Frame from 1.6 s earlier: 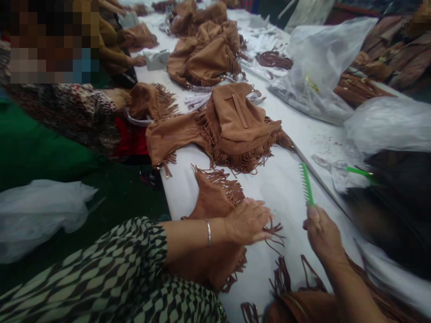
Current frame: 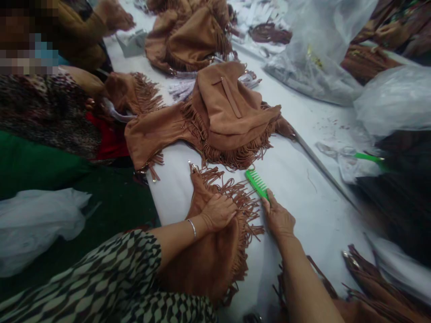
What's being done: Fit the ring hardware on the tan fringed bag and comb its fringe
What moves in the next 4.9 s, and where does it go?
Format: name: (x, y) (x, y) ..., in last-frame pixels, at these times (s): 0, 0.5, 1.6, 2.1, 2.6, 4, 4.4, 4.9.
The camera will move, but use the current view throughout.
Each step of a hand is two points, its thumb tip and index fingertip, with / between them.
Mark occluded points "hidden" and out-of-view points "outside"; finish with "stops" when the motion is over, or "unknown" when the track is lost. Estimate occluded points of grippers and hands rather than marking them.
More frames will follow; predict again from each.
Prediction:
green wide-tooth comb: (258, 186) (239, 194) (252, 184) (295, 181) (208, 175) (295, 170) (211, 181) (296, 188)
tan fringed suede bag: (209, 240) (207, 239) (207, 240) (207, 242) (207, 237) (202, 235) (197, 237) (201, 237)
left hand: (236, 211)/(234, 208) (232, 212)/(231, 207) (223, 218)/(226, 213) (223, 218)/(225, 212) (222, 219)/(225, 210) (214, 197)/(215, 185) (212, 196)/(208, 189) (210, 198)/(210, 192)
right hand: (262, 198)/(266, 190) (253, 209)/(248, 198) (264, 201)/(262, 191) (296, 190)/(299, 189) (218, 187)/(220, 178) (294, 187)/(296, 185) (219, 193)/(223, 185) (296, 197)/(303, 197)

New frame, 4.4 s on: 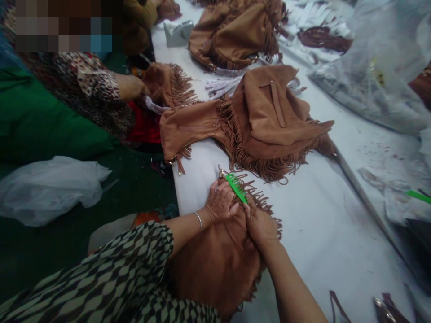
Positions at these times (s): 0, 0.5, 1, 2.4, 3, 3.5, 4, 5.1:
green wide-tooth comb: (237, 189) (332, 218) (258, 207) hidden (280, 272) (283, 263) (278, 258) (297, 242)
tan fringed suede bag: (222, 247) (224, 248) (221, 248) (234, 259) (230, 252) (223, 253) (220, 246) (220, 249)
left hand: (237, 205)/(234, 197) (234, 206)/(234, 200) (234, 204)/(235, 199) (251, 259)/(259, 246) (241, 273)/(248, 268) (242, 269)/(243, 264) (231, 260)/(235, 261) (231, 263)/(231, 259)
right hand: (246, 204)/(248, 196) (332, 228)/(337, 230) (268, 225)/(270, 214) unknown

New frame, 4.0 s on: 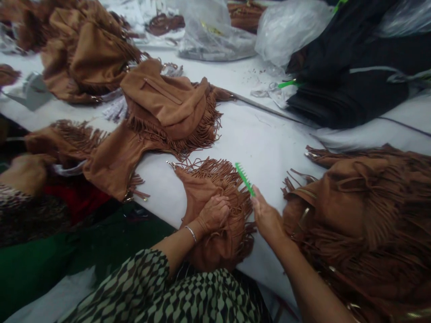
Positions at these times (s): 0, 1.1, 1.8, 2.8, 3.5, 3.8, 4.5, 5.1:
green wide-tooth comb: (246, 181) (250, 163) (232, 184) hidden (230, 240) (280, 218) (248, 199) (273, 202)
left hand: (227, 212)/(230, 210) (228, 213)/(228, 212) (227, 216)/(228, 212) (227, 213)/(228, 211) (199, 199)/(198, 196) (207, 183)/(211, 181) (191, 191)/(191, 189) (221, 191)/(235, 184)
right hand: (255, 197)/(254, 186) (259, 171)/(253, 176) (247, 200)/(245, 189) unknown

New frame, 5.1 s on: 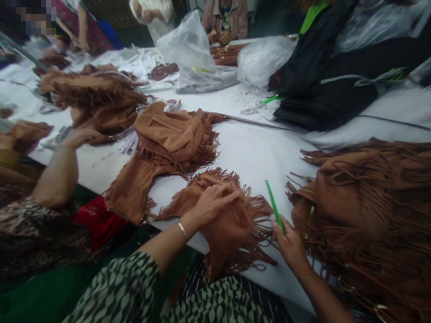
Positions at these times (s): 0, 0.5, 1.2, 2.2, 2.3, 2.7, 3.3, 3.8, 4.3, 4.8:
green wide-tooth comb: (275, 207) (264, 195) (237, 170) (246, 176) (247, 177) (251, 191) (253, 173) (246, 169) (239, 200) (230, 235)
tan fringed suede bag: (219, 218) (223, 216) (218, 211) (216, 213) (214, 213) (217, 213) (217, 211) (217, 208) (217, 208) (212, 208)
left hand: (225, 204)/(236, 195) (231, 165)/(230, 164) (220, 199)/(222, 195) (220, 202)/(222, 195) (219, 202)/(222, 196) (218, 202)/(222, 196) (224, 193)/(224, 188) (252, 182)/(254, 185) (237, 170)/(234, 163) (182, 198)/(178, 197)
right hand: (274, 221)/(271, 218) (275, 211)/(272, 202) (246, 178)/(248, 172) unknown

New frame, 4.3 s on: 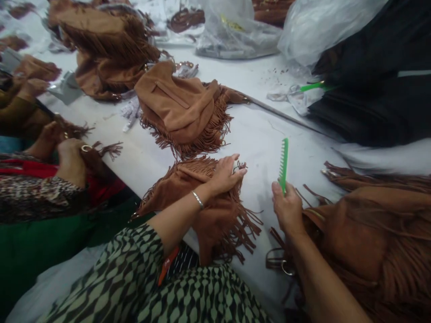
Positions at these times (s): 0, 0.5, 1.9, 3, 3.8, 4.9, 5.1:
green wide-tooth comb: (233, 200) (214, 232) (245, 216) (283, 167) (251, 159) (281, 128) (284, 127)
tan fringed suede bag: (201, 206) (200, 204) (200, 202) (214, 182) (211, 184) stops
left hand: (240, 169)/(239, 160) (174, 182)/(171, 179) (179, 192)/(177, 183) (234, 200)/(241, 194) stops

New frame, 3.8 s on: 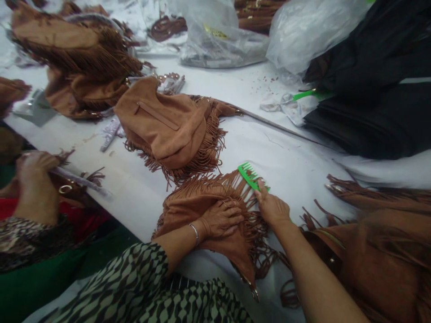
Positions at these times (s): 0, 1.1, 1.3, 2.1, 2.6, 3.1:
green wide-tooth comb: (250, 178) (279, 143) (283, 146) (299, 177) (250, 259) (279, 198)
right hand: (256, 192)/(261, 181) (281, 150)/(287, 147) (292, 169)/(292, 159) (301, 187)/(304, 184) (258, 295)/(259, 273) (277, 211)/(286, 204)

